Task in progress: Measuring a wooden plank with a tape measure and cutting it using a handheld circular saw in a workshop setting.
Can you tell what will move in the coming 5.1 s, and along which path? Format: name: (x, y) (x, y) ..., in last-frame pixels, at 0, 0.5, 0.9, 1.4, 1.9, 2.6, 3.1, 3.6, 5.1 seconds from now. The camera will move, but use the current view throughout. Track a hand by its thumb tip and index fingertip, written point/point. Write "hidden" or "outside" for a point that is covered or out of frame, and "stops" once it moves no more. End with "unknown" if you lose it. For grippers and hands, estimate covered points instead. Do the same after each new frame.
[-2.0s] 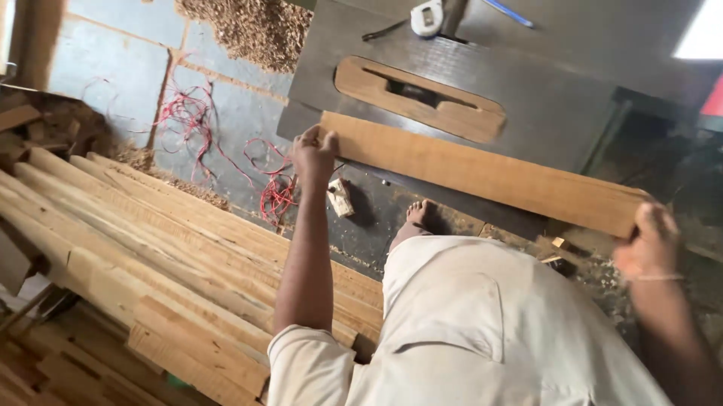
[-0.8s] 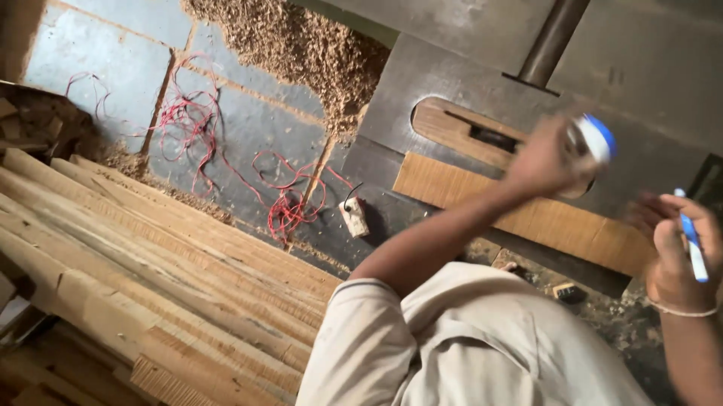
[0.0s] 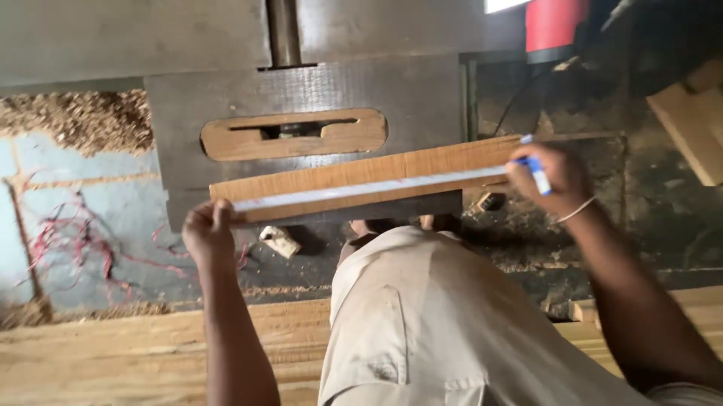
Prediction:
smooth wooden plank: (367, 179) (367, 179) (367, 179) (367, 179) (367, 179) (367, 179) (367, 179) (367, 179) (340, 138)
white and blue tape measure: (522, 169) (545, 142) (540, 140) (536, 143) (531, 145) (537, 146) (548, 131) (329, 184) outside
blue and white pen: (535, 167) (556, 139) (573, 128) (558, 154) (554, 155) (575, 143) (573, 137) (391, 151) outside
red handheld circular saw: (554, 20) (554, 20) (554, 20) (554, 20) (554, 20) (554, 20) (554, 20) (554, 20) outside
left hand: (227, 205)/(226, 215) (215, 192)/(213, 197) (207, 192)/(210, 196) (202, 192)/(206, 194) (200, 192)/(205, 195) (206, 192)/(208, 195) (227, 166)/(225, 164) (316, 158)/(314, 155) (392, 160)/(376, 107)
right hand: (504, 168)/(507, 160) (533, 144)/(532, 134) (538, 134)/(531, 120) (526, 154)/(526, 151) (521, 157)/(521, 155) (532, 147)/(530, 140) (531, 139)/(541, 123) (375, 150)/(375, 135) outside

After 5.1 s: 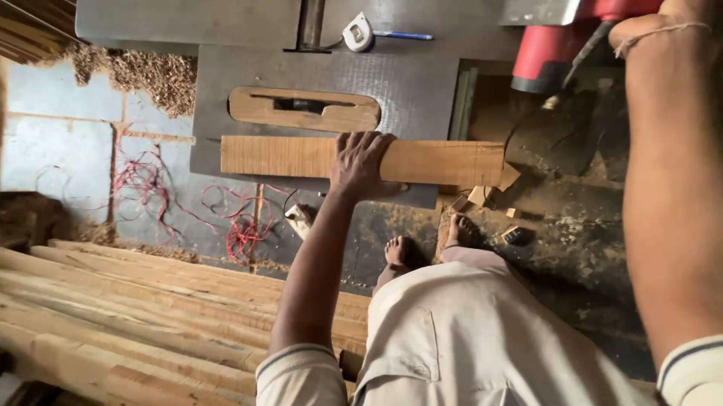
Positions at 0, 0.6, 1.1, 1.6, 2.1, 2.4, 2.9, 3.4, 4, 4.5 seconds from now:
smooth wooden plank: (361, 159) (369, 155) (370, 146) (368, 144) (367, 142) (359, 143) (356, 145) (352, 140) (364, 118) (364, 113)
red handheld circular saw: (571, 28) (663, 246) (576, 247) (582, 236) (578, 228) (568, 225) (584, 207) (597, 131) (604, 242) (580, 226)
left hand: (401, 186)/(393, 136) (412, 200)/(401, 138) (413, 194)/(403, 136) (414, 194)/(403, 135) (411, 195)/(404, 133) (425, 202)/(411, 135) (424, 203)/(416, 142) (425, 207)/(424, 146) (430, 169)/(421, 135) (431, 161)/(426, 131)
right hand: (697, 7)/(683, 18) (690, 244)/(687, 249) (562, 276)/(570, 268) (562, 267)/(577, 261) (554, 264)/(569, 256) (548, 256)/(562, 250) (557, 240)/(572, 228) (572, 165)/(593, 152) (595, 283)/(613, 263) (567, 261)/(581, 243)

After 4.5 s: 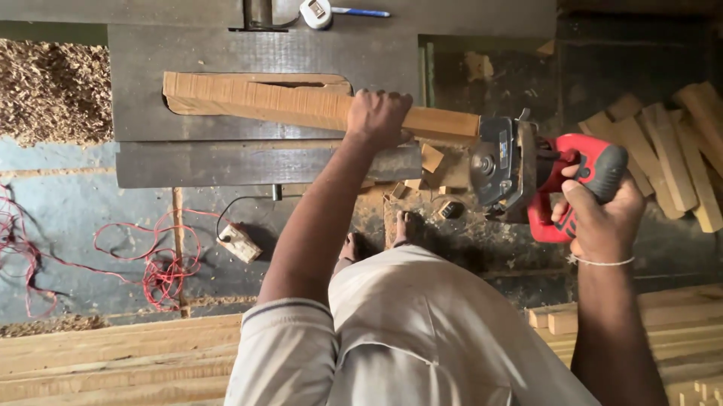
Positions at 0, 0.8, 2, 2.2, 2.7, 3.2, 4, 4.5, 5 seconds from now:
smooth wooden plank: (322, 108) (319, 103) (322, 119) (320, 118) (312, 117) (324, 119) (360, 159) (358, 198) (359, 196)
red handheld circular saw: (542, 175) (544, 169) (522, 175) (520, 168) (516, 131) (562, 82) (496, 37) stops
left hand: (410, 139)/(401, 111) (412, 137)/(402, 108) (391, 155)/(387, 98) (392, 154)/(390, 98) (396, 155)/(393, 97) (393, 162)/(391, 105) (432, 184)/(433, 185) (442, 226)/(422, 252) (404, 194)/(386, 210)
right hand: (570, 182)/(579, 163) (566, 177)/(579, 156) (536, 182)/(548, 162) (535, 175)/(548, 154) (534, 135)/(547, 117) (609, 74)/(609, 64) unknown

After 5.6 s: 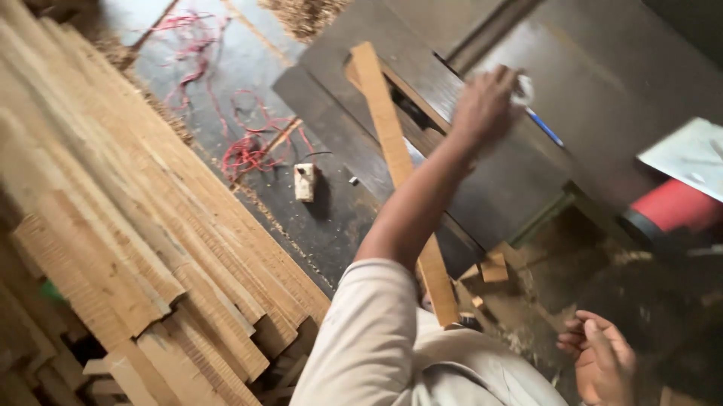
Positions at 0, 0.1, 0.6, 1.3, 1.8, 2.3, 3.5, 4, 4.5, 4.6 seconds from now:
smooth wooden plank: (401, 175) (401, 175) (401, 175) (401, 175) (401, 175) (401, 175) (432, 308) (347, 373) (240, 390) (237, 391)
white and blue tape measure: (519, 90) (530, 126) (429, 281) (395, 260) (395, 257) (393, 260) hidden hidden hidden hidden
left hand: (522, 110)/(519, 72) (537, 157)/(532, 96) (445, 307)/(433, 264) (405, 259)/(412, 251) (398, 261)/(419, 247) (397, 261)/(421, 248) (430, 343)/(415, 310) outside outside outside
right hand: (593, 325)/(582, 317) (580, 306)/(570, 298) (458, 294)/(457, 278) (470, 241)/(468, 238) stops

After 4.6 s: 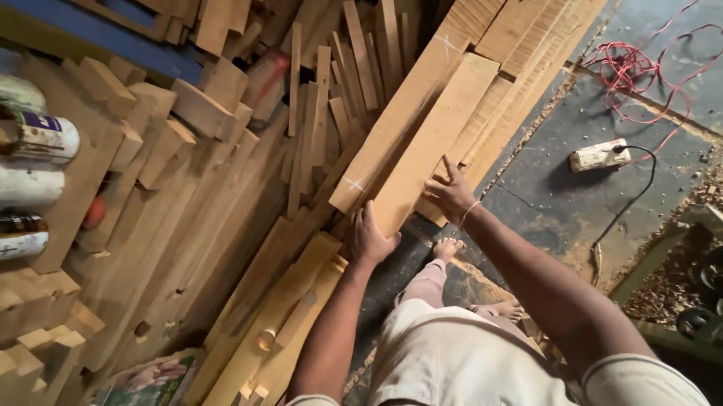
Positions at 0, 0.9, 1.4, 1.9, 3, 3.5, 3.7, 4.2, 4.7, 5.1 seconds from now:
smooth wooden plank: (435, 141) (270, 394) stops
left hand: (397, 233)/(369, 198) (429, 236)/(433, 212) (517, 244)/(531, 225) (515, 365)/(533, 361) outside unknown
right hand: (428, 184)/(445, 157) (539, 369)/(551, 364) outside (359, 397)/(365, 394) outside outside outside outside outside outside

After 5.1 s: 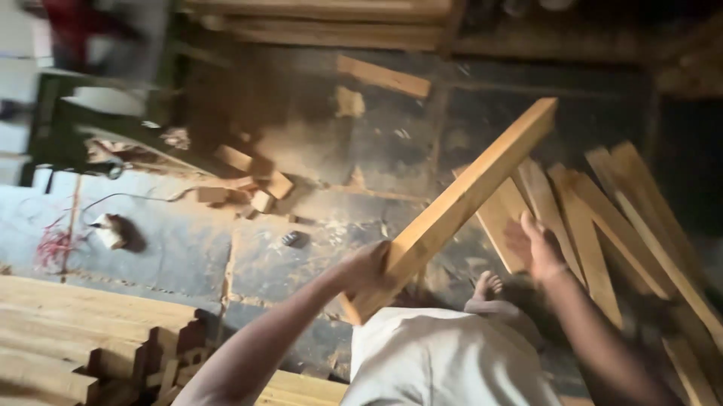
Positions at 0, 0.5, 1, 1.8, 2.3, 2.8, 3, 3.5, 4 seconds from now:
long rough-edged wooden plank: (454, 209) (288, 197) (117, 275) (9, 232) outside outside stops
left hand: (394, 286)/(390, 257) (190, 368)/(162, 364) outside outside outside outside outside outside outside
right hand: (529, 218)/(514, 222) (374, 140)/(315, 124) (178, 156)/(170, 162) (127, 112)/(134, 103) (90, 124)/(123, 110) (122, 61)/(115, 34) (103, 64)/(96, 48) outside outside

